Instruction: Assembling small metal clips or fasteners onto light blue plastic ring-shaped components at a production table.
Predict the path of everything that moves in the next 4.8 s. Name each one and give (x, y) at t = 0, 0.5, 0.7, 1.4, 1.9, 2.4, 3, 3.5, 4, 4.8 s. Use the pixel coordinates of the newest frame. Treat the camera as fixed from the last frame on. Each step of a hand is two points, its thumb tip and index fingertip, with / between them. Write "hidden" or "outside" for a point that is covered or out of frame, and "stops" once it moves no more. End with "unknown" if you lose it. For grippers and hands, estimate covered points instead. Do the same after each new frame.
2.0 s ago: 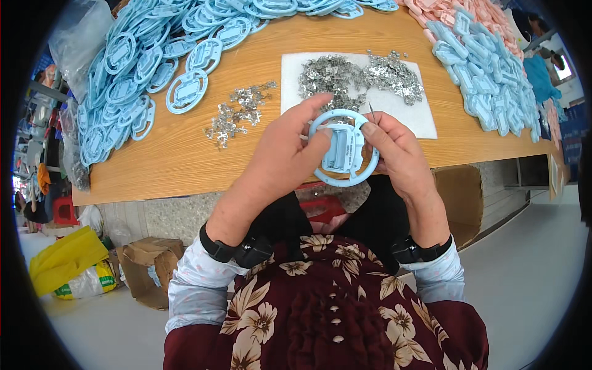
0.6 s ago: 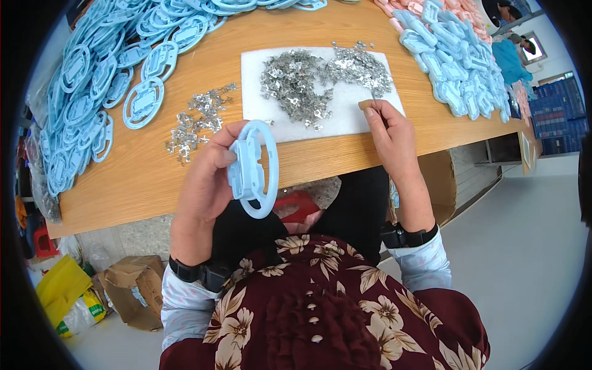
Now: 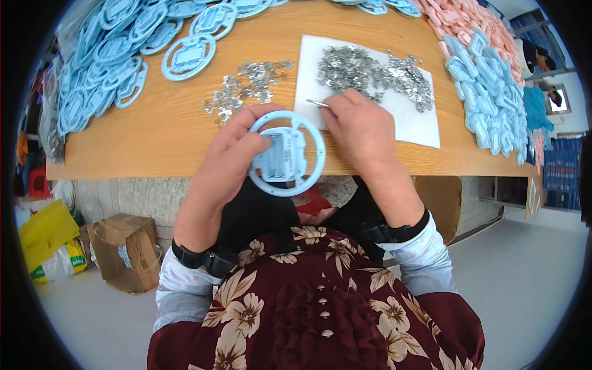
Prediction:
light blue plastic ring component: (286, 154) (298, 167) (299, 165) (297, 148) (297, 152) (304, 151) (315, 148) (297, 138) (286, 148) (438, 193)
thin metal pick tool: (318, 104) (355, 124) (359, 121) (356, 129) (305, 135) (349, 115) (359, 115) (364, 114) hidden hidden
left hand: (265, 139)/(281, 114) (300, 117)/(307, 123) (307, 119)/(311, 124) (285, 111)/(298, 108) (285, 113)/(297, 111) (291, 113)/(307, 108) (302, 131)/(310, 101) (300, 119)/(321, 118) (292, 127)/(328, 139) (352, 178)/(361, 190)
right hand: (329, 114)/(331, 107) (324, 124)/(329, 110) (327, 121)/(332, 110) (329, 130)/(334, 122) (318, 141)/(313, 133) (335, 123)/(322, 125) (340, 123)/(328, 128) (337, 120)/(329, 113) (328, 128)/(326, 130) (458, 194)/(451, 199)

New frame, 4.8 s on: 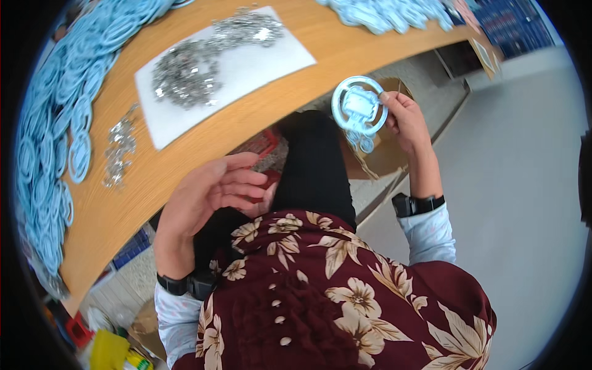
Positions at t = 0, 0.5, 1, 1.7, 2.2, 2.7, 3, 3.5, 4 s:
light blue plastic ring component: (360, 105) (364, 140) hidden hidden hidden hidden hidden hidden hidden
light blue plastic ring component: (80, 155) (80, 155) (79, 141) (88, 159) (136, 180) (165, 189) (172, 181) (185, 140) (186, 160)
thin metal pick tool: hidden hidden hidden hidden (165, 144) (169, 137) (183, 125) (228, 106) (278, 70)
left hand: (222, 158)/(253, 160) (205, 169)/(218, 158) (94, 133)/(76, 129) (66, 174)/(85, 139) (112, 199)/(133, 163) (132, 192)/(143, 168) (140, 181)/(150, 159) (151, 160)/(163, 138) (151, 134)/(167, 122)
right hand: (382, 94)/(379, 103) (362, 153)/(362, 148) (350, 169)/(356, 168) (384, 117)/(378, 105) (155, 166)/(159, 163) (165, 162)/(168, 168) (177, 149)/(178, 155) (213, 128)/(212, 136) (261, 89)/(263, 86)

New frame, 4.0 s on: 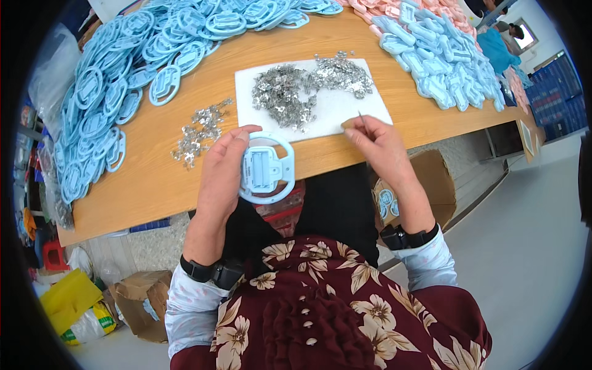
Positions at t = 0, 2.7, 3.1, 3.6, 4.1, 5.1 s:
light blue plastic ring component: (264, 168) (258, 157) (247, 160) (227, 121) (238, 151) (253, 158)
thin metal pick tool: (363, 121) (293, 109) (299, 103) (301, 113) (302, 127) (287, 125)
small metal clip: hidden (277, 128) (293, 125) (289, 136) (296, 153) hidden
left hand: (244, 134)/(260, 130) (263, 129)/(269, 135) (249, 133)/(259, 131) (216, 124)/(218, 107) (251, 140)/(253, 112) (270, 148)/(268, 134)
right hand: (346, 133)/(346, 130) (281, 124)/(291, 128) (294, 125)/(294, 125) (290, 138)/(283, 132) (298, 149)/(288, 142) (289, 138)/(296, 131)

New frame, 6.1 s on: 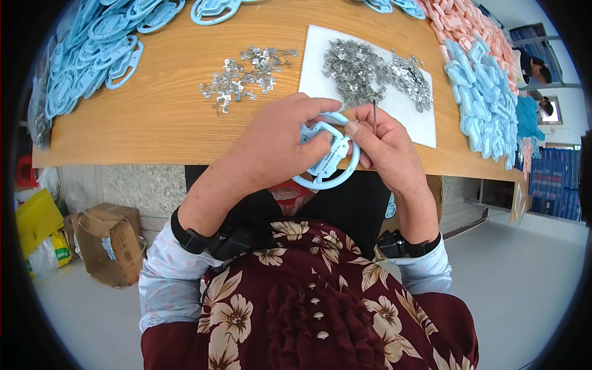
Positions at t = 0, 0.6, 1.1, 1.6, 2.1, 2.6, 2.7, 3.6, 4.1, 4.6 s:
light blue plastic ring component: (326, 152) (304, 179) (272, 136) (271, 133) (271, 137) (273, 140) (282, 143) (336, 157) (339, 144) (331, 145)
thin metal pick tool: (375, 117) (361, 150) (299, 59) (335, 75) (323, 86) (433, 116) (427, 115) (398, 112) (405, 123) (364, 141)
small metal clip: hidden hidden hidden (303, 81) (314, 88) (325, 95) stops
left hand: (322, 135)/(331, 97) (302, 151)/(324, 142) (264, 121)/(271, 97) (253, 103)/(267, 89) (249, 105)/(263, 98) (254, 103)/(272, 97) (262, 105)/(279, 99) (329, 127)/(341, 122) (330, 117)/(337, 110) (324, 116)/(330, 113)
right hand: (351, 123)/(344, 119) (325, 158)/(334, 145) (304, 68)/(304, 62) (311, 88)/(319, 86) (335, 100)/(339, 97) (423, 117)/(423, 111) (419, 118)/(418, 112) (409, 115)/(406, 108) (376, 131)/(373, 125) (347, 134)/(353, 126)

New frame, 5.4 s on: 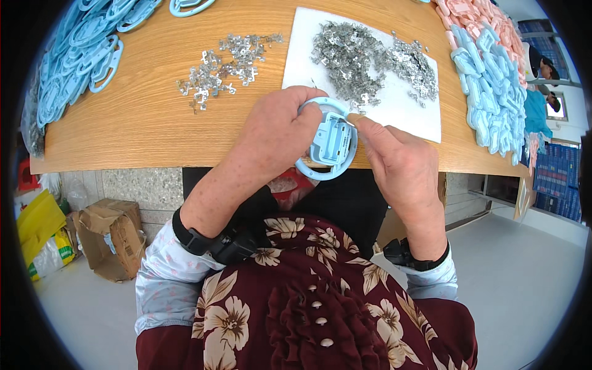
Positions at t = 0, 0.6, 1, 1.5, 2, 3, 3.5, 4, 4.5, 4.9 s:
light blue plastic ring component: (327, 139) (328, 141) (326, 138) (344, 157) (328, 140) (326, 142) (306, 117) (308, 137) (335, 142) (278, 165)
thin metal pick tool: (350, 123) (367, 121) (378, 120) (380, 118) (345, 130) (369, 119) (384, 113) (369, 115) (375, 119) (380, 123)
left hand: (313, 106)/(321, 102) (313, 108)/(320, 103) (313, 104)/(324, 98) (328, 140)/(340, 111) (324, 133)/(318, 101) (324, 131)/(318, 104) (312, 102)/(341, 99) (319, 129)/(337, 110) (323, 138)/(325, 95) (286, 135)/(292, 126)
right hand: (369, 141)/(360, 123) (369, 147)/(349, 118) (369, 133)/(372, 111) (378, 131)/(361, 123) (364, 148)/(357, 127) (361, 152)/(347, 126) (374, 129)/(378, 112) (345, 122)/(348, 106) (364, 153)/(359, 131) (360, 123)/(364, 106)

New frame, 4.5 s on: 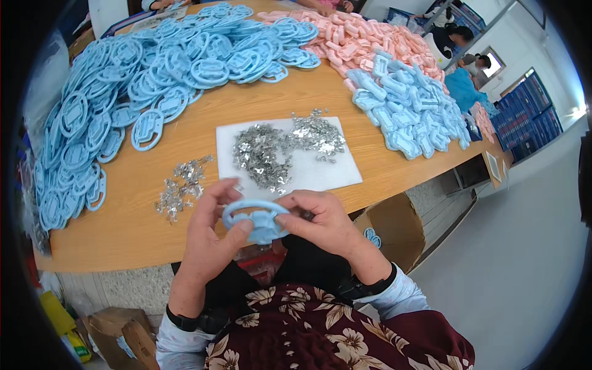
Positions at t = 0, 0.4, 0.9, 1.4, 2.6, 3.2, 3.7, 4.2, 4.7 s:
light blue plastic ring component: (257, 222) (233, 248) (229, 237) (227, 221) (236, 221) stops
thin metal pick tool: (288, 194) (293, 195) (250, 180) (254, 191) (243, 191) (231, 189) (234, 216) (244, 214) hidden
small metal clip: (236, 187) (236, 187) (236, 187) (241, 203) (239, 209) hidden hidden hidden hidden
left hand: (247, 222)/(242, 194) (230, 227)/(234, 220) (215, 212)/(225, 205) (207, 201)/(215, 188) (213, 204)/(218, 189) (213, 204)/(217, 190) stops
right hand: (278, 223)/(271, 209) (280, 201)/(279, 188) (253, 185)/(254, 179) (249, 206)/(254, 201) (245, 203)/(255, 200) (240, 205)/(246, 201) (247, 217)/(240, 208) (255, 218)/(241, 207) (262, 221)/(243, 206)

